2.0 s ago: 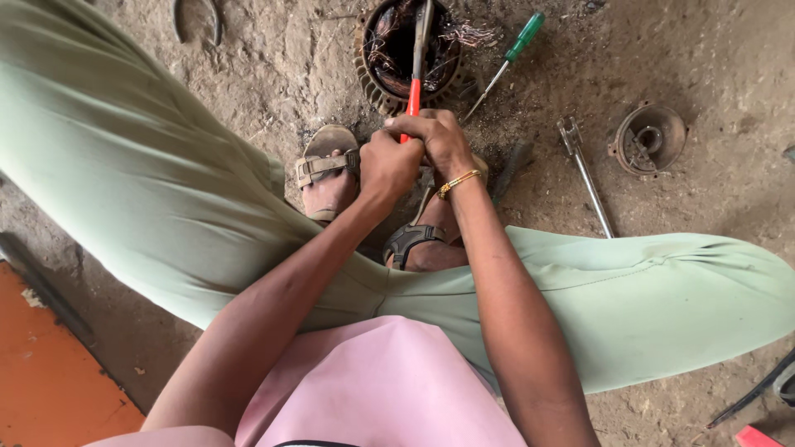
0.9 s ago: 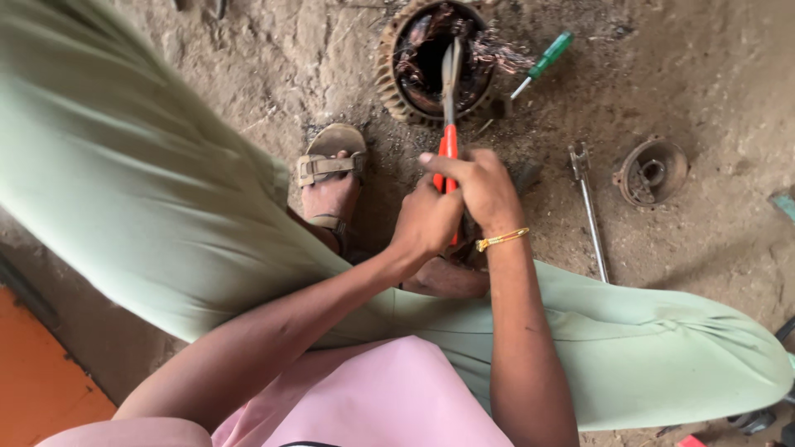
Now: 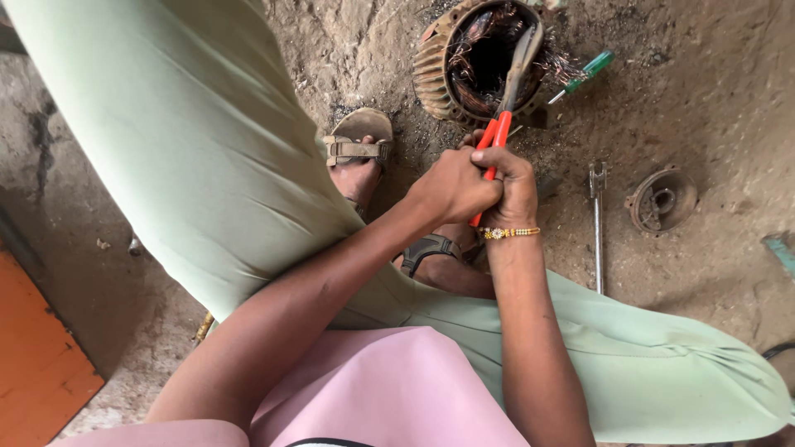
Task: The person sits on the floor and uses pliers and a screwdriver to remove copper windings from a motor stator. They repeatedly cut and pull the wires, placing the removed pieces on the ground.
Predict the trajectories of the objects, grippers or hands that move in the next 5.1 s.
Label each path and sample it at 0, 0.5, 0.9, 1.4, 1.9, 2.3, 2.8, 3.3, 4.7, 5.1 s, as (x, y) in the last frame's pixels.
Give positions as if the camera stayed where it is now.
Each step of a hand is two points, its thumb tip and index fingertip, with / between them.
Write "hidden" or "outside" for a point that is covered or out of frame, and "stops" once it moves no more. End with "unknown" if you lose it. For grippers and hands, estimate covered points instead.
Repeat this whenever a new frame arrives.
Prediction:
red-handled pliers: (504, 117) (512, 122) (520, 148) (514, 131) (508, 126) (502, 130) (504, 128) (497, 125) (497, 140) (495, 132)
left hand: (493, 179)/(486, 176) (501, 194)/(496, 191) (513, 224)/(507, 214) (528, 205)/(508, 219) (513, 197)/(495, 201) (499, 198)/(491, 194) (502, 192)/(483, 185) (496, 187)/(487, 179) (489, 203)/(475, 198) (494, 196)/(468, 197)
right hand: (481, 154)/(475, 137) (497, 167)/(483, 148) (502, 189)/(487, 168) (507, 164)/(482, 164) (501, 163)/(480, 154) (492, 171)/(477, 151) (489, 155)/(481, 154) (480, 149)/(479, 156) (477, 161)/(471, 174) (481, 149)/(467, 158)

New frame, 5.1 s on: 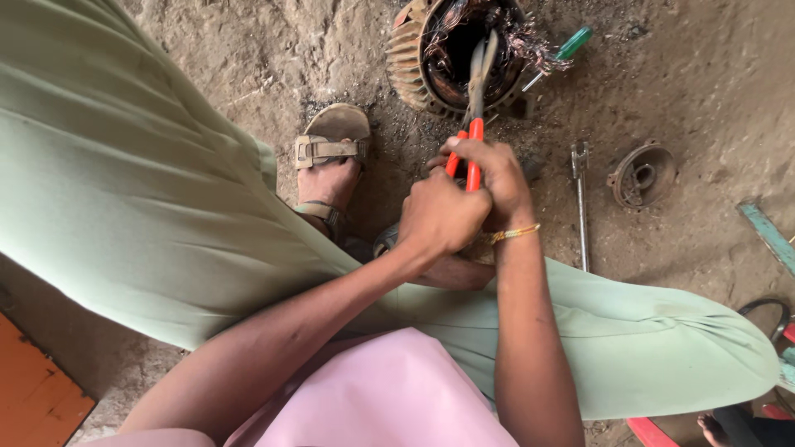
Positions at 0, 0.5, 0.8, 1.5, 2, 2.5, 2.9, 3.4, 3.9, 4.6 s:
red-handled pliers: (475, 122) (491, 153) (491, 127) (500, 122) (509, 148) (511, 114) (537, 129) (519, 119) (491, 91) (472, 54)
left hand: (478, 189)/(450, 189) (493, 227)/(470, 216) (495, 193)/(476, 186) (492, 184)/(487, 185) (501, 216)/(477, 205) (500, 188)/(482, 182) (518, 210)/(495, 191) (516, 210)/(496, 199) (524, 184)/(478, 115) (517, 132)/(470, 49)
right hand: (461, 141)/(448, 150) (474, 178)/(466, 185) (471, 138)/(466, 160) (469, 136)/(475, 153) (477, 168)/(474, 180) (490, 133)/(477, 142) (509, 153)/(495, 155) (516, 136)/(492, 137) (651, 132)/(628, 142) (700, 160)/(683, 156)

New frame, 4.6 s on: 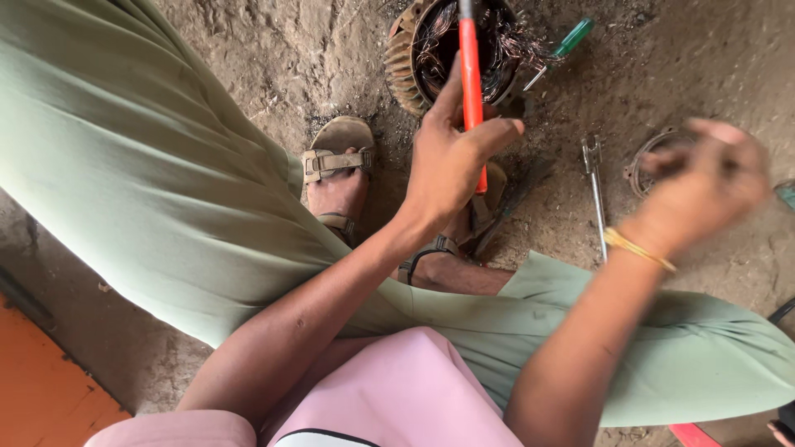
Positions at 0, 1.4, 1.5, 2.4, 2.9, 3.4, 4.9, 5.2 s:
red-handled pliers: (470, 56) (611, 118) stops
green-handled screwdriver: (559, 52) (559, 52) (569, 55) (638, 94) outside outside (651, 116) (598, 127)
small finned motor stator with copper windings: (455, 56) (455, 56) (455, 56) (470, 38) (464, 33) (460, 37) (469, 28) (473, 24)
left hand: (511, 131)/(461, 52) (512, 189)/(484, 183) (506, 169)/(478, 165) (452, 22)/(441, 6) (429, 9)/outside outside/(415, 3) outside outside
right hand: (714, 143)/(695, 141) (532, 99)/(539, 47) (538, 75)/(545, 42) (637, 93)/(643, 87) (752, 51)/(769, 31) (737, 4)/outside (634, 108)/(646, 89) (582, 128)/(590, 103)

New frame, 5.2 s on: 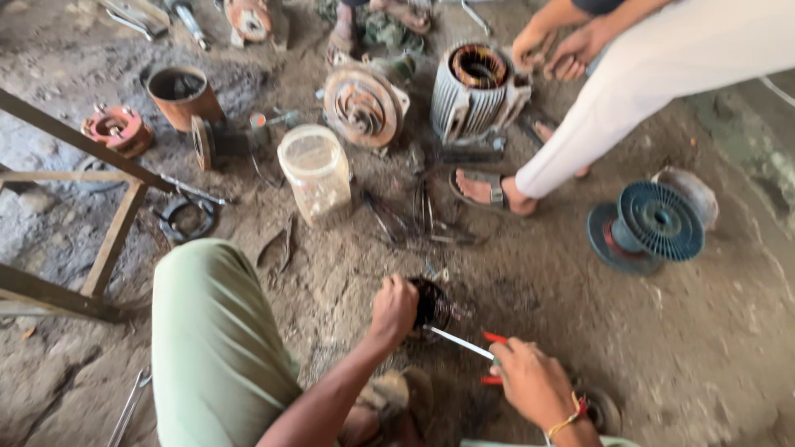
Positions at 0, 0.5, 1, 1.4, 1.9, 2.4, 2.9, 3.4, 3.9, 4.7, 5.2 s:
green-handled screwdriver: (484, 354) (495, 341) (499, 343) (501, 345) (507, 351) (516, 352) (526, 340) (535, 351) (536, 357) (471, 350) (453, 321)
small finned motor stator with copper windings: (424, 305) (424, 311) (423, 308) (424, 308) (423, 312) (417, 310) (418, 307) (416, 311) (417, 314) stops
right hand: (495, 368)/(495, 352) (503, 356)/(504, 342) (507, 358)/(508, 340) (509, 359)/(511, 344) (513, 363)/(512, 342) (515, 353)/(510, 342) (531, 342)/(528, 333) (536, 355)/(536, 341) (543, 369)/(545, 351) (480, 370)/(486, 350) (460, 332)/(462, 316)

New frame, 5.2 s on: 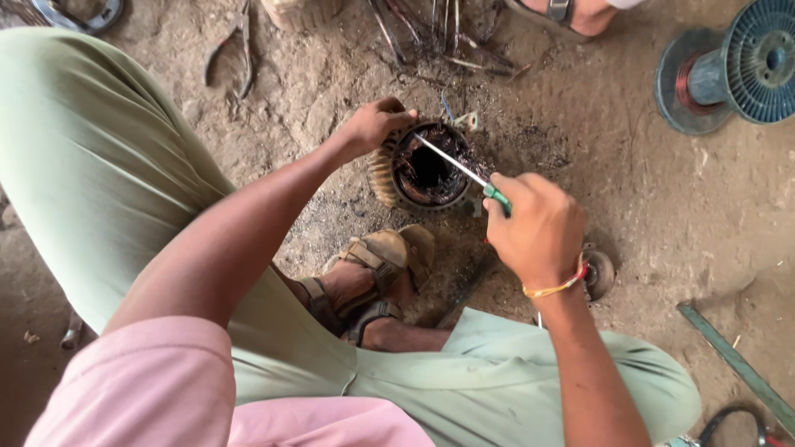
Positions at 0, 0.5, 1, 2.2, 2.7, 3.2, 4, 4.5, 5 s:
green-handled screwdriver: (481, 183) (474, 142) hidden hidden (391, 57) (416, 70) (434, 84) (376, 90) (342, 84)
left hand: (417, 111)/(408, 124) (422, 112)/(410, 121) (403, 115)/(406, 95) (439, 97)/(429, 78) (407, 50)/(415, 46) (449, 70)/(430, 68) (460, 98)/(435, 87) (379, 47)/(388, 55) (338, 55)/(353, 67)
right hand: (487, 197)/(493, 176) (494, 148)/(487, 135) (433, 96)/(437, 78) unknown

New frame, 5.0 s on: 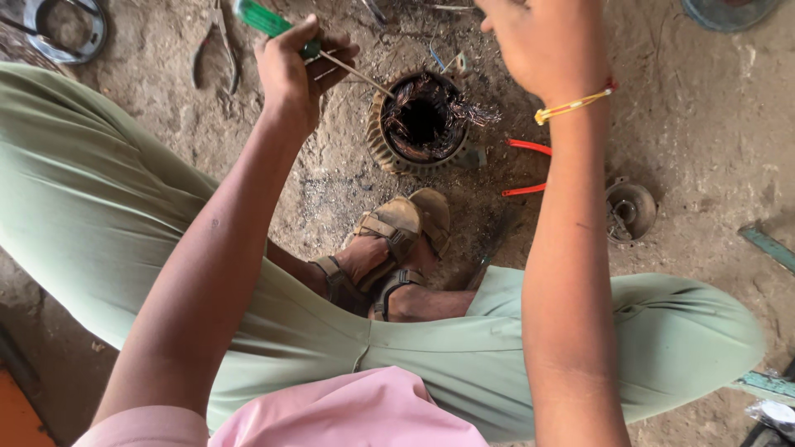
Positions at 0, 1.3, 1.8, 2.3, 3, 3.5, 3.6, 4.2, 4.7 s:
green-handled screwdriver: (318, 52) (336, 39) (428, 63) (459, 90) (454, 79) outside (447, 28) (483, 140) (468, 168)
small finned motor stator with copper windings: (417, 120) (411, 127) (424, 136) (413, 128) (443, 128) (424, 129) (442, 120) (419, 119) (422, 119)
left hand: (307, 22)/(326, 32) outside (462, 58)/(444, 78) (490, 98)/(466, 70) (502, 94)/(458, 45) (451, 24)/outside outside (505, 165)/(520, 134) (508, 215)/(520, 200)
right hand: outside (483, 103)/(471, 106) (473, 110)/(467, 108) (496, 83)/(463, 82) (502, 105)/(477, 103) (497, 95)/(482, 92) (502, 97)/(496, 96) (504, 105)/(478, 92) (502, 149)/(507, 113)

